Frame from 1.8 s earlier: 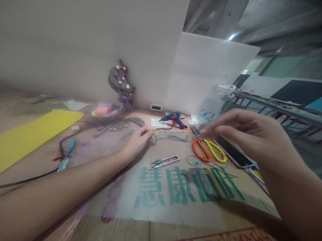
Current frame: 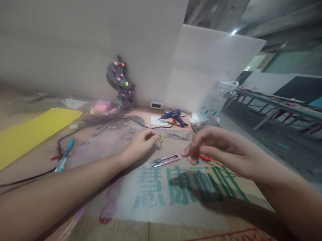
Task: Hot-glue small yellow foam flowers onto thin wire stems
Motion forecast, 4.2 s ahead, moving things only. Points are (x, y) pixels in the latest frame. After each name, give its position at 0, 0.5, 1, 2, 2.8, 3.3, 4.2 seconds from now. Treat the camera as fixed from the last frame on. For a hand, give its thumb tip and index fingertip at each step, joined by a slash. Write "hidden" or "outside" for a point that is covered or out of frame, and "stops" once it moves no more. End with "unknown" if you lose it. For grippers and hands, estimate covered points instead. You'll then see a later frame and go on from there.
small yellow foam flower: (160, 138) (161, 138) (161, 139) (163, 140) (166, 146) (160, 137) (158, 136)
left hand: (159, 136)/(158, 139) (160, 136)/(158, 140) (160, 136)/(158, 140) (161, 138)/(159, 143) (164, 142)/(163, 148) (158, 135)/(158, 139) (157, 133)/(157, 138)
right hand: (200, 148)/(195, 152) (270, 99)/(257, 108) (221, 108)/(216, 97) (187, 158)/(195, 169) (167, 149)/(163, 137) (181, 132)/(177, 132) (182, 132)/(186, 140)

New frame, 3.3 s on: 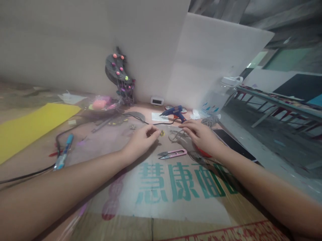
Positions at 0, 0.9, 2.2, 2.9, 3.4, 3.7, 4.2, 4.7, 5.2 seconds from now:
blue hot glue gun: (174, 111) (174, 111) (174, 111) (185, 111) (189, 133) (188, 137) stops
right hand: (184, 128)/(179, 129) (185, 129)/(189, 137) (178, 118)/(177, 114) (181, 118)/(180, 117) (182, 140)/(182, 139) (180, 143)/(183, 142) stops

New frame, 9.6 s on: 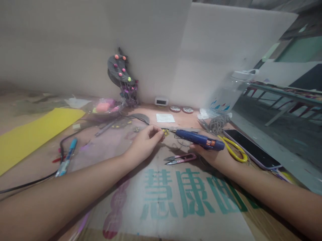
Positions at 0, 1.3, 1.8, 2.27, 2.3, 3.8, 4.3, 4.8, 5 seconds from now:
small yellow foam flower: (166, 133) (166, 133) (166, 133) (166, 132) (166, 133) (167, 135) (169, 138) (171, 143) (170, 145)
blue hot glue gun: (198, 139) (196, 139) (195, 139) (199, 137) (200, 137) (178, 112) stops
left hand: (163, 132)/(162, 136) (164, 133)/(163, 136) (164, 132)/(162, 137) (164, 132)/(162, 136) (164, 132)/(162, 136) (166, 134)/(163, 138) (169, 136)/(166, 140) (168, 141)/(169, 142) (168, 142)/(170, 140)
right hand: (190, 143)/(193, 145) (190, 144)/(193, 146) (189, 145)/(193, 146) (191, 142)/(193, 140) (192, 142)/(193, 140) (180, 139)/(177, 139) (179, 144)/(177, 146) (182, 141)/(176, 137) (183, 143)/(179, 141)

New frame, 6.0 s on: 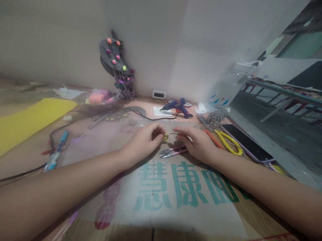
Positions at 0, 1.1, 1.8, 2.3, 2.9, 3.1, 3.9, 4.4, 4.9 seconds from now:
thin gray wire stem: (173, 135) (170, 142) (169, 145) stops
left hand: (161, 135)/(165, 136) (163, 136)/(166, 137) (165, 136)/(168, 136) (169, 139)/(170, 142) (166, 136)/(168, 138) (167, 136)/(168, 139) (167, 137)/(168, 140) (169, 137)/(170, 137) (169, 138)/(169, 141)
right hand: (179, 134)/(171, 130) (177, 139)/(167, 137) (171, 142)/(168, 139) (171, 142)/(170, 145) (172, 138)/(167, 133) (172, 137)/(169, 134) (173, 137)/(171, 137) (172, 137)/(171, 139) (171, 140)/(172, 142)

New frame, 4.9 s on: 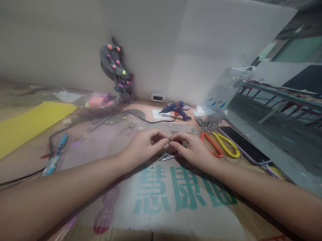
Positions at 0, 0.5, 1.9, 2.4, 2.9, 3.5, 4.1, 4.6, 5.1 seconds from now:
left hand: (168, 141)/(168, 144) (168, 141)/(170, 140) (168, 139)/(166, 144) (168, 137)/(167, 140) (156, 128)/(156, 140) (169, 137)/(168, 141) (167, 137)/(166, 142) (156, 124)/(158, 132) (158, 127)/(159, 137)

